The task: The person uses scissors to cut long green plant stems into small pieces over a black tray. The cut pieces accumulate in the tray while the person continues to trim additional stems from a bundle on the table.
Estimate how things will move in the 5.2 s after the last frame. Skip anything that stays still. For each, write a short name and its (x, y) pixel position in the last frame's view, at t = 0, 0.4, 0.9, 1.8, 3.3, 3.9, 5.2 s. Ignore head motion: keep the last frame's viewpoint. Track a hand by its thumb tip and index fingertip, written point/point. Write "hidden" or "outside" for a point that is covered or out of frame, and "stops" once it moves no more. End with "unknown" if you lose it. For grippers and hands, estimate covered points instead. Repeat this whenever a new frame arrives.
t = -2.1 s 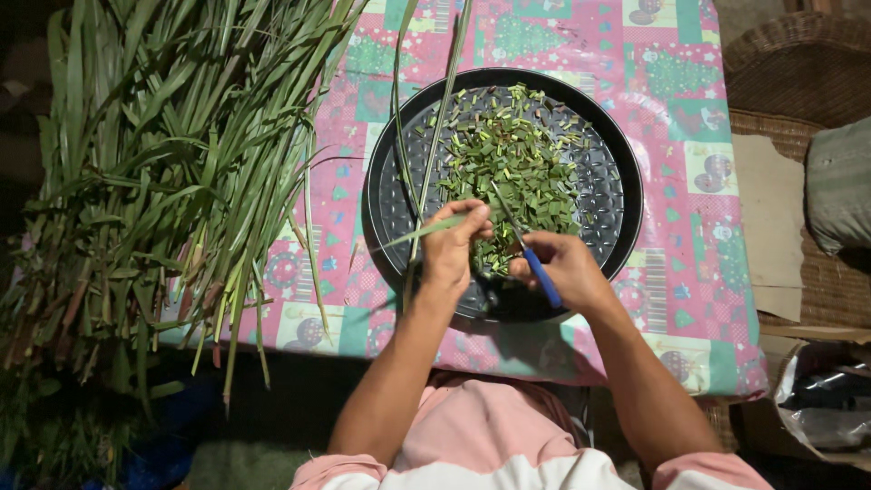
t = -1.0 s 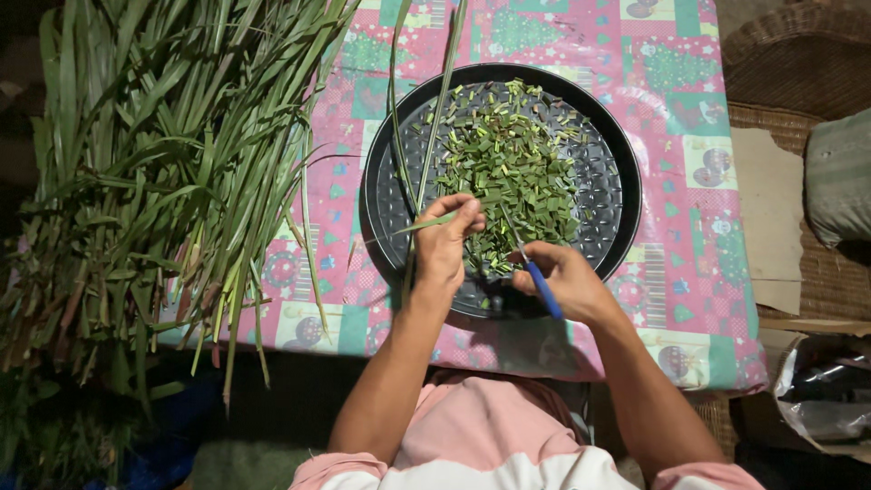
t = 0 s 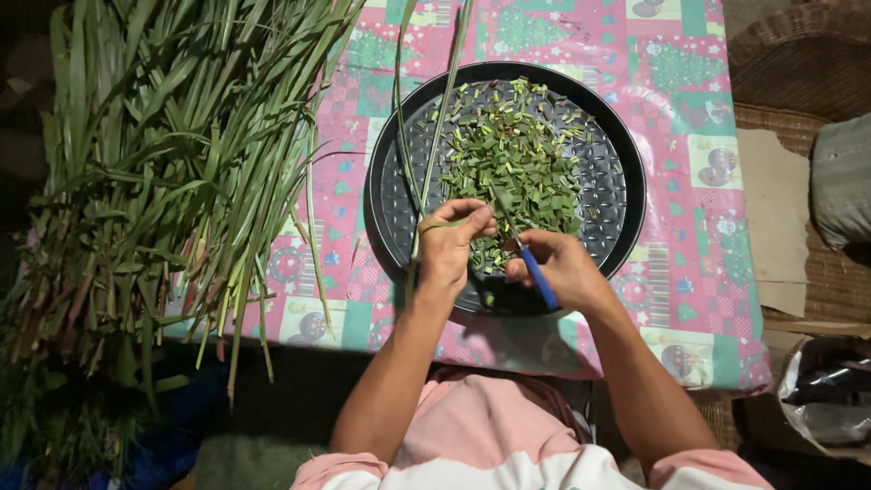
short green leaf blade: (450, 222) (447, 215) (466, 191) (470, 196) (480, 195) (483, 193) (480, 203)
left hand: (486, 210)/(482, 205) (471, 202)/(471, 192) (465, 193)/(465, 186) (466, 197)/(466, 189) (480, 185)/(479, 181) (477, 187)/(481, 181) (477, 199)/(479, 196)
right hand: (505, 267)/(506, 252) (512, 275)/(511, 264) (511, 279)/(508, 260) (510, 276)/(511, 260) (520, 271)/(519, 244) stops

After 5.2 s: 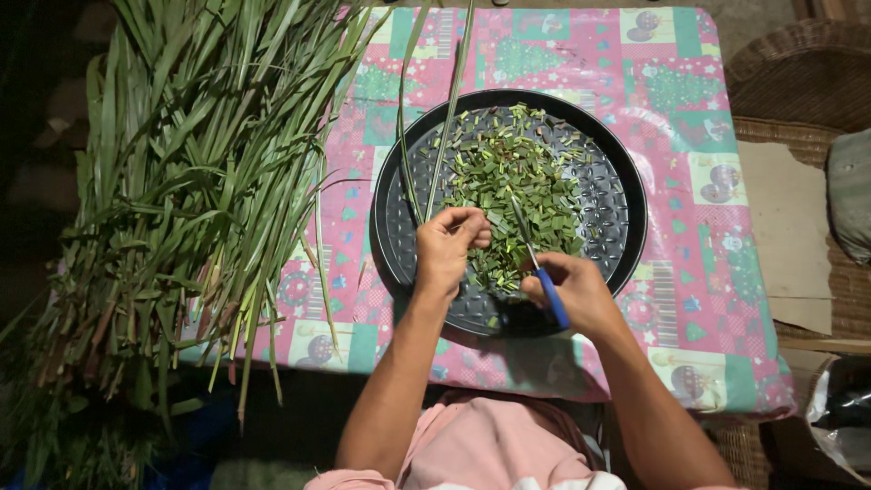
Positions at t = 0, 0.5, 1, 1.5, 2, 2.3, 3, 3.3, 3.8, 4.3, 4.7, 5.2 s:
blue-handled scissors: (538, 268) (531, 267) (531, 283) (535, 277) (528, 280) (538, 277) (525, 287) (527, 286) (531, 284) (540, 284) (545, 273) (542, 273)
long green leaf with reddish base: (400, 118) (400, 118) (400, 118) (400, 118) (400, 118) (400, 118) (394, 127) (398, 125) (385, 123) (328, 154) (336, 185) (327, 199)
left hand: (480, 216)/(482, 214) (492, 220)/(495, 218) (486, 221)/(490, 213) (487, 218)/(486, 219) (486, 224)/(479, 208) (477, 221)/(470, 217) (425, 231)/(413, 232) (417, 217)/(415, 219) (432, 198)/(427, 205) (422, 179)/(422, 180) (445, 209)/(444, 210) (436, 211)/(436, 212)
right hand: (523, 285)/(521, 273) (514, 288)/(518, 274) (516, 305)/(517, 285) (521, 293)/(520, 280) (514, 303)/(517, 281) (519, 295)/(521, 280) (509, 306)/(509, 290) (513, 306)/(511, 292) (516, 305)/(513, 288) (523, 305)/(517, 276) (528, 291)/(521, 268) (525, 287)/(526, 281)

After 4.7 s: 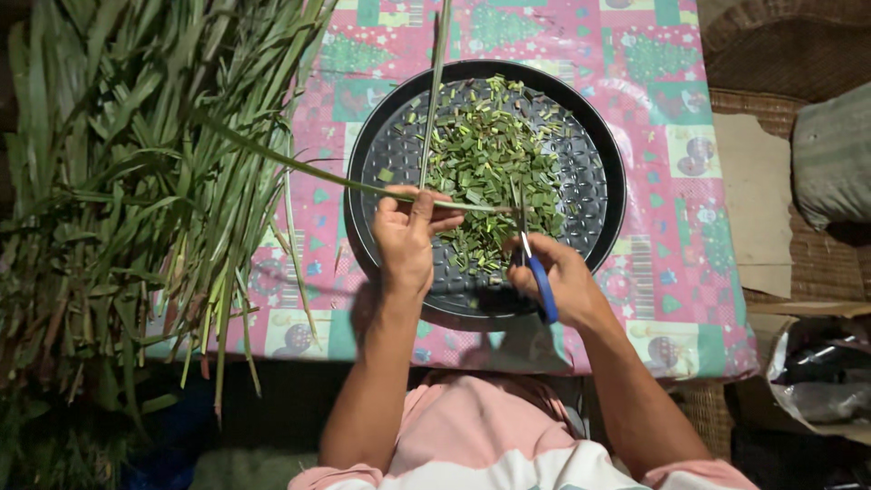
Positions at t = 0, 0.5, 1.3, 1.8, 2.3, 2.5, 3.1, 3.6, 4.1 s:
blue-handled scissors: (529, 256) (525, 256) (518, 266) (519, 255) (513, 268) (512, 270) (516, 257) (519, 258) (523, 266)
long green leaf with reddish base: (306, 169) (299, 183) (299, 189) (302, 183) (298, 182) (297, 185) (307, 193) (316, 190) (319, 206)
left hand: (425, 192)/(423, 193) (416, 194)/(415, 196) (417, 198)/(416, 200) (440, 205)/(440, 207) (433, 202)/(433, 204) (425, 200)/(425, 202) (451, 210)/(451, 211) (466, 213)/(468, 214) (460, 207)/(466, 208)
right hand: (512, 275)/(504, 251) (509, 271)/(509, 264) (502, 282)/(502, 280) (503, 270)/(500, 264) (497, 284)/(500, 287) (497, 284)/(496, 287) (501, 268)/(494, 266) (501, 273)/(497, 264) (508, 282)/(504, 276)

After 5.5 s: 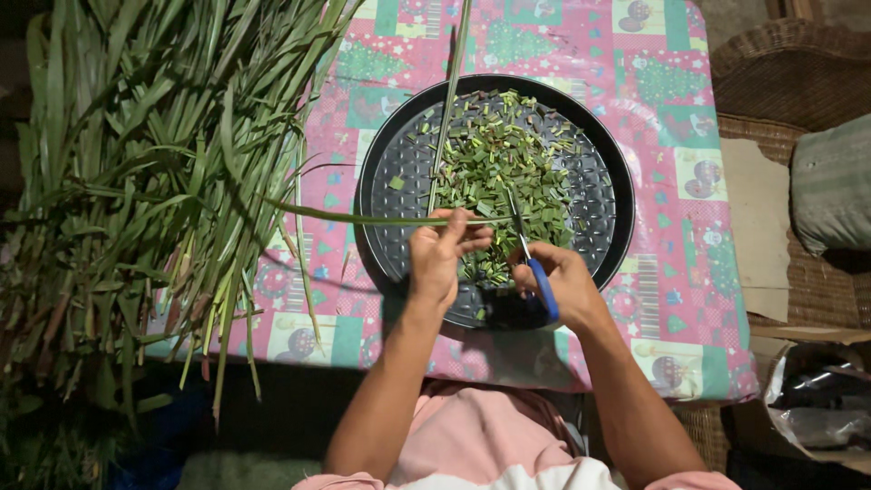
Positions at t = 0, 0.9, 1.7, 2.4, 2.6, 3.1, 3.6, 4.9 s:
long green leaf with reddish base: (343, 218) (349, 206) (358, 207) (367, 199) (364, 201) (376, 196) (369, 200) (376, 218)
left hand: (459, 212)/(468, 216) (452, 208)/(458, 211) (466, 203)/(474, 204) (452, 203)/(461, 205) (450, 201)/(460, 204) (467, 202)/(476, 206) (453, 198)/(461, 198) (444, 207)/(454, 208)

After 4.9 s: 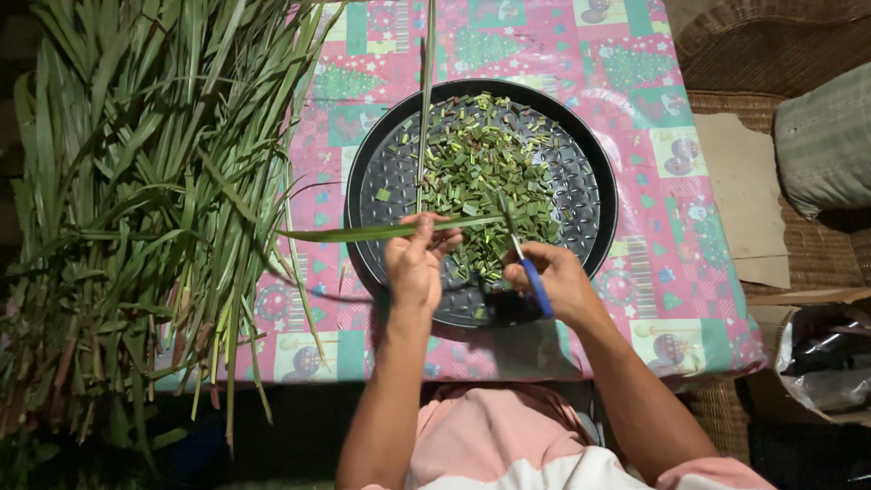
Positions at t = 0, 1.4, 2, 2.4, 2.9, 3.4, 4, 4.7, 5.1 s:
blue-handled scissors: (521, 257) (509, 255) (510, 257) (509, 269) (511, 267) (507, 260) (509, 263) (507, 274) (514, 267)
long green leaf with reddish base: (358, 234) (345, 246) (345, 244) (347, 242) (345, 244) (352, 244) (366, 246) stops
left hand: (424, 217)/(434, 217) (422, 225)/(429, 223) (416, 223)/(424, 222) (419, 221)/(428, 221) (420, 220)/(427, 220) (434, 224)/(441, 224) (449, 228)/(456, 228) (440, 226)/(441, 228) (434, 228)/(445, 228)
right hand: (504, 271)/(504, 266) (493, 271)/(492, 261) (495, 274)/(498, 270) (496, 289)/(492, 274) (498, 285)/(499, 281) (494, 278)/(492, 267) (490, 282)/(490, 268) (493, 294)/(491, 277) (498, 286)/(499, 279)

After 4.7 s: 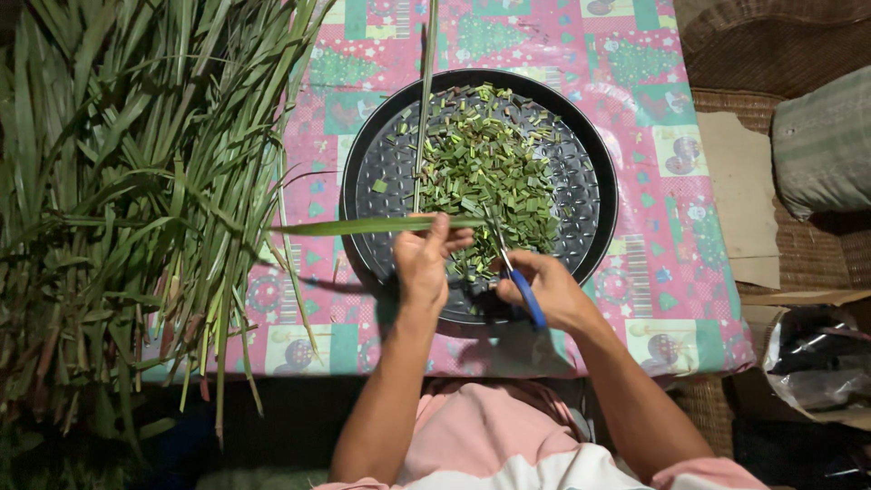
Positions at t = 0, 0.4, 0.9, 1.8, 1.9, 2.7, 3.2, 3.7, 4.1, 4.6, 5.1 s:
long green leaf with reddish base: (362, 226) (365, 232) (377, 232) (362, 225) (367, 222) (375, 210) (375, 203) (390, 214) stops
left hand: (442, 216)/(443, 218) (436, 218)/(447, 218) (452, 219)/(452, 218) (439, 212)/(439, 210) (435, 208)/(440, 207) (430, 204)/(437, 206) (420, 196)/(424, 197) (443, 206)/(446, 207) (423, 198)/(435, 201) (446, 204)/(448, 201) (429, 201)/(442, 197)

